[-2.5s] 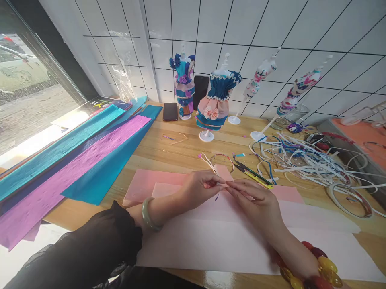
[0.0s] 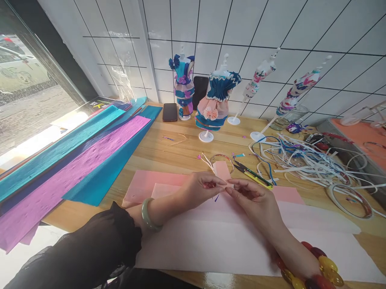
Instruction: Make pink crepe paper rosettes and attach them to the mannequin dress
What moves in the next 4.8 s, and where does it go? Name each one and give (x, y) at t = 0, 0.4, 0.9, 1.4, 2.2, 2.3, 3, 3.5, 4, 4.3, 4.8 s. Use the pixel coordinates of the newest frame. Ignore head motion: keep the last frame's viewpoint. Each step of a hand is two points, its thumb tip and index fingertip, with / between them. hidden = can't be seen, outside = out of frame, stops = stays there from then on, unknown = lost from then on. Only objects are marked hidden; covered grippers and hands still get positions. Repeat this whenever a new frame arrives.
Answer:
small pink crepe paper strip: (223, 172) (223, 169) (219, 176) (216, 178) (216, 178) (216, 178) (222, 174) (221, 172) (223, 171) (222, 176) (221, 175)
left hand: (226, 189)/(228, 187) (226, 189)/(227, 190) (222, 180)/(217, 174) (217, 175)/(209, 158) (219, 177)/(213, 160) (218, 178)/(213, 160) (225, 194)/(225, 170) (226, 190)/(224, 185) (226, 189)/(225, 189) (225, 189)/(224, 191) (223, 188)/(221, 194)
right hand: (229, 190)/(227, 182) (230, 190)/(226, 183) (228, 196)/(221, 190) (225, 199)/(216, 193) (225, 199)/(217, 193) (225, 199)/(217, 193) (229, 193)/(225, 182) (230, 191)/(226, 185) stops

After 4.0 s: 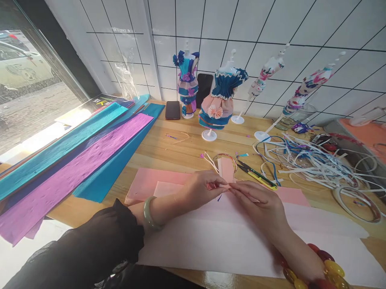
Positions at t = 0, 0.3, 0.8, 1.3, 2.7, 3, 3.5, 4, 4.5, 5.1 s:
small pink crepe paper strip: (226, 170) (226, 175) (224, 175) (228, 173) (227, 173) (227, 175) (226, 175) (225, 176) stops
left hand: (229, 189)/(228, 188) (229, 189)/(227, 191) (227, 188)/(224, 193) (230, 188)/(227, 188) (229, 189)/(226, 193) (229, 190)/(227, 182) (227, 185)/(223, 172) (224, 176)/(218, 172) (222, 177)/(219, 173) (222, 175)/(215, 170)
right hand: (236, 192)/(228, 187) (235, 192)/(227, 189) (235, 192)/(228, 186) (234, 191)/(231, 187) (233, 191)/(233, 188) (234, 190)/(234, 182) (233, 192)/(232, 184) (232, 194)/(228, 190) stops

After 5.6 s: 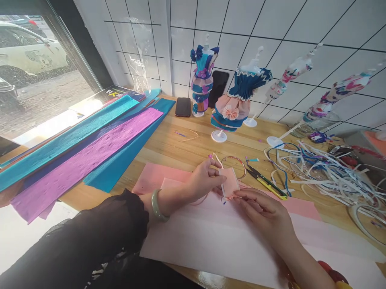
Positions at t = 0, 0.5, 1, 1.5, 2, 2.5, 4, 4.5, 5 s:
small pink crepe paper strip: (229, 182) (229, 184) (236, 179) (236, 178) (237, 178) (236, 181) (241, 177) (242, 177) (238, 178)
left hand: (229, 178)/(221, 169) (231, 176)/(221, 163) (241, 198)/(234, 163) (236, 194)/(232, 164) (236, 192)/(236, 178) (239, 191)/(238, 194) (241, 191)/(239, 191) (241, 191)/(235, 190) (239, 192)/(240, 192)
right hand: (240, 201)/(234, 196) (243, 201)/(235, 195) (243, 196)/(239, 187) (245, 196)/(240, 188) (246, 195)/(237, 190) (245, 196)/(235, 190) (243, 194)/(242, 192) (243, 194)/(243, 191) (241, 194)/(240, 187)

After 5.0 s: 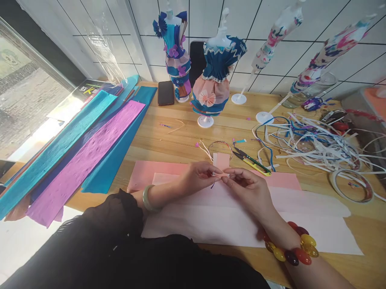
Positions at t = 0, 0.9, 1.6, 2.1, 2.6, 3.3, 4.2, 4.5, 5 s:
small pink crepe paper strip: (221, 165) (221, 166) (220, 166) (222, 168) (223, 165) (222, 165) (219, 172) stops
left hand: (221, 179)/(223, 177) (220, 177)/(220, 176) (219, 177)/(219, 179) (221, 176)/(221, 176) (221, 177)/(220, 178) (219, 174)/(217, 171) (219, 172)/(214, 171) (220, 173)/(215, 165) (218, 172)/(215, 166)
right hand: (224, 179)/(224, 173) (228, 180)/(219, 176) (226, 179)/(220, 175) (226, 179)/(221, 177) (225, 178)/(225, 175) (225, 179)/(222, 179) (224, 184)/(217, 184) stops

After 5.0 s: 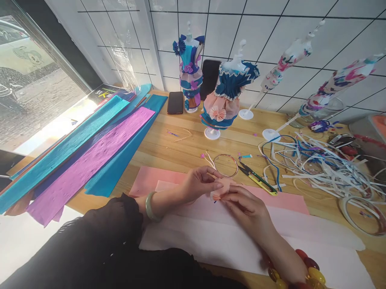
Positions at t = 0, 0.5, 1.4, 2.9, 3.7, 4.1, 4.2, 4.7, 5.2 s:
left hand: (224, 187)/(221, 180) (225, 187)/(217, 172) (225, 184)/(222, 184) (224, 186)/(221, 170) (223, 185)/(216, 176) (226, 187)/(223, 179) (226, 187)/(223, 178) (225, 191)/(224, 182) (226, 187)/(219, 186)

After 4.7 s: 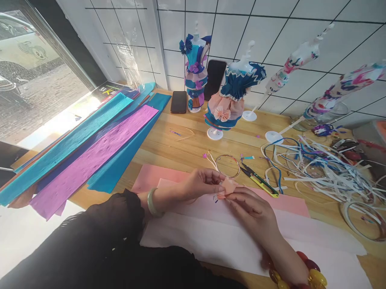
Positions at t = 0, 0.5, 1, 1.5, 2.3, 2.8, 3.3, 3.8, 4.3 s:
left hand: (227, 191)/(226, 183) (228, 187)/(221, 186) (227, 184)/(218, 181) (226, 186)/(220, 175) (225, 185)/(220, 175) (224, 186)/(214, 175) (225, 186)/(215, 176) (223, 182)/(216, 175) (225, 187)/(220, 178)

